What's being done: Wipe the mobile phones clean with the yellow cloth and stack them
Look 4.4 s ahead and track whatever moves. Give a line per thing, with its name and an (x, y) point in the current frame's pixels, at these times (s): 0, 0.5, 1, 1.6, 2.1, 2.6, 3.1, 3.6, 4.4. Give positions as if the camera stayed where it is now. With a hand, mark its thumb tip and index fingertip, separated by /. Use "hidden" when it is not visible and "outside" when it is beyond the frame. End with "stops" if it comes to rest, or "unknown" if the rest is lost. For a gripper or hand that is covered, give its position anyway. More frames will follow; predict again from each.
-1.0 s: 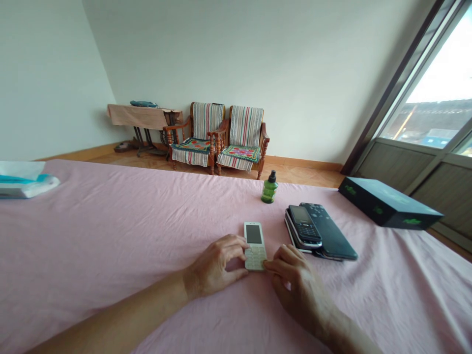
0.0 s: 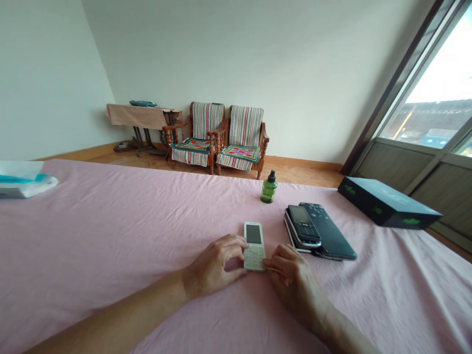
yellow cloth: hidden hidden (280, 264) (278, 260) (277, 266) (264, 254) (265, 259) (265, 252) hidden
left hand: (248, 272)/(248, 268) (248, 272)/(248, 267) (247, 271)/(248, 267) (249, 271)/(248, 267) (248, 272)/(248, 267) (248, 272)/(247, 268) (247, 273)/(247, 266) (247, 270)/(251, 236) (244, 270)/(253, 241)
right hand: (275, 264)/(267, 275) (276, 263)/(266, 272) (277, 264)/(265, 264) (273, 257)/(261, 256) (276, 262)/(265, 268) (271, 258)/(256, 255) (271, 259)/(258, 258) (268, 253)/(256, 255) (261, 259)/(249, 266)

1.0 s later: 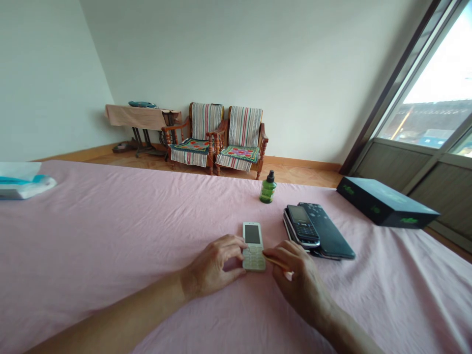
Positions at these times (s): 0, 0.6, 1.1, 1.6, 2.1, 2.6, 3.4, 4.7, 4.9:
yellow cloth: (279, 265) (276, 261) (275, 267) (263, 254) (264, 259) (263, 252) hidden (271, 245) (271, 244)
left hand: (246, 272)/(247, 268) (247, 272)/(247, 268) (247, 273)/(246, 268) (247, 272)/(246, 268) (246, 274)/(246, 266) (245, 270)/(250, 237) (243, 270)/(251, 242) (237, 271)/(251, 257) (241, 280)/(254, 271)
right hand: (276, 265)/(264, 265) (272, 258)/(260, 257) (274, 263)/(264, 269) (269, 259)/(255, 256) (270, 260)/(257, 259) (267, 254)/(255, 255) (259, 259)/(247, 267) (273, 243)/(261, 235) (272, 244)/(259, 233)

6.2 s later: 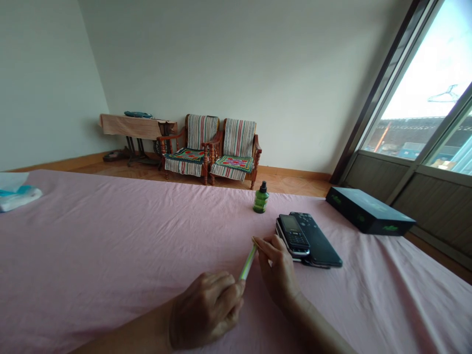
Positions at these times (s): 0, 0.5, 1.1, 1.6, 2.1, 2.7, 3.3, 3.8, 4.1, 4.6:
white and green mobile phone: (248, 265) (246, 283) (235, 282) (238, 271) (238, 263) (237, 265) (238, 262) (240, 259) (240, 264) (233, 262)
yellow cloth: (262, 251) (259, 257) (242, 287) (257, 277) (266, 268) (268, 265) hidden hidden hidden hidden
left hand: (236, 297)/(247, 291) (246, 335)/(241, 241) (236, 333)/(248, 249) (238, 298)/(246, 246) (230, 274)/(239, 260) (224, 275)/(235, 273) (233, 276)/(234, 283) (235, 276)/(230, 287) (232, 277)/(234, 284) (225, 273)/(227, 279)
right hand: (263, 251)/(250, 243) (262, 257)/(247, 249) (247, 293)/(227, 289) (250, 280)/(239, 276) (261, 266)/(251, 261) (265, 262)/(254, 253) (256, 272)/(239, 260) (246, 279)/(227, 270) (256, 265)/(240, 255) (259, 262)/(247, 248)

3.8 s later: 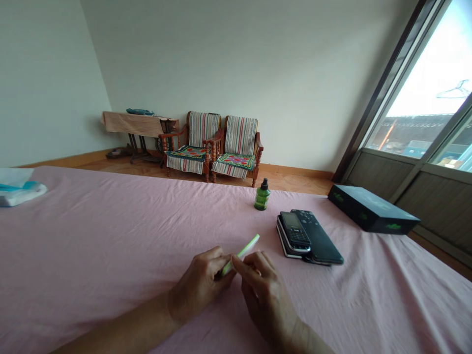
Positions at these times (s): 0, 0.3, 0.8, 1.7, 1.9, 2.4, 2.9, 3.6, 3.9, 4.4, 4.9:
yellow cloth: hidden hidden hidden (267, 253) (266, 256) (267, 258) (270, 258) (270, 264) (272, 263) (270, 263) (267, 258)
left hand: (235, 271)/(230, 282) (232, 272)/(234, 279) (225, 268)/(227, 274) (224, 267)/(228, 271) (225, 267)/(226, 272) (228, 255)/(221, 268) (229, 258)/(223, 268) (218, 280)/(243, 248) (228, 283)/(246, 264) (233, 278)/(240, 263) (232, 279)/(247, 265)
right hand: (246, 275)/(227, 265) (256, 261)/(240, 250) (259, 258)/(247, 244) (262, 246)/(257, 258) (262, 252)/(261, 267) (262, 248)/(256, 259) (265, 246)/(258, 248) (271, 245)/(269, 262) (272, 244)/(270, 259) (267, 246)/(263, 254) (261, 255)/(250, 249)

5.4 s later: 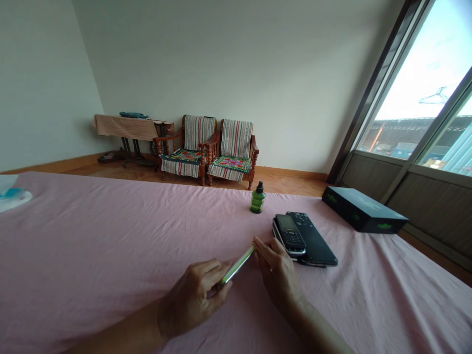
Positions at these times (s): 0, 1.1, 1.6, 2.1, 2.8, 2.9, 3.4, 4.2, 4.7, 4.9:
yellow cloth: (264, 255) (238, 293) (266, 259) (254, 267) (258, 260) (251, 266) (260, 261) (265, 262) (267, 260) (265, 263)
left hand: (228, 282)/(242, 272) (231, 285)/(227, 296) (227, 281)/(233, 283) (228, 272)/(236, 256) (230, 275)/(239, 255) (231, 277)/(239, 256) (231, 275)/(237, 257) stops
right hand: (261, 251)/(251, 241) (239, 286)/(224, 269) (262, 253)/(254, 242) (248, 264)/(238, 257) (245, 290)/(230, 269) (241, 294)/(226, 272) (247, 292)/(234, 272) (250, 291)/(235, 275) (252, 287)/(237, 278) (253, 288)/(237, 279)

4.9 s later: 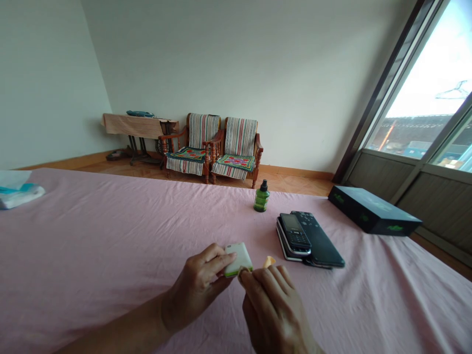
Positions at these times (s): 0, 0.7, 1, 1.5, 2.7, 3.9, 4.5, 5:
white and green mobile phone: (238, 259) (237, 258) (238, 258) (238, 261) (236, 276) stops
yellow cloth: (268, 263) (268, 260) (260, 264) (257, 267) hidden hidden hidden hidden
left hand: (233, 273)/(240, 259) (233, 273)/(240, 259) (234, 273)/(240, 257) (236, 280)/(242, 266) (233, 313)/(235, 237) (229, 320)/(233, 237) (231, 319)/(231, 231) (232, 318)/(231, 231)
right hand: (256, 287)/(240, 278) (256, 286)/(241, 279) (247, 290)/(231, 278) (245, 293)/(230, 285) (252, 269)/(245, 279) (245, 277)/(234, 281) (240, 257)/(230, 262) (240, 256)/(230, 261)

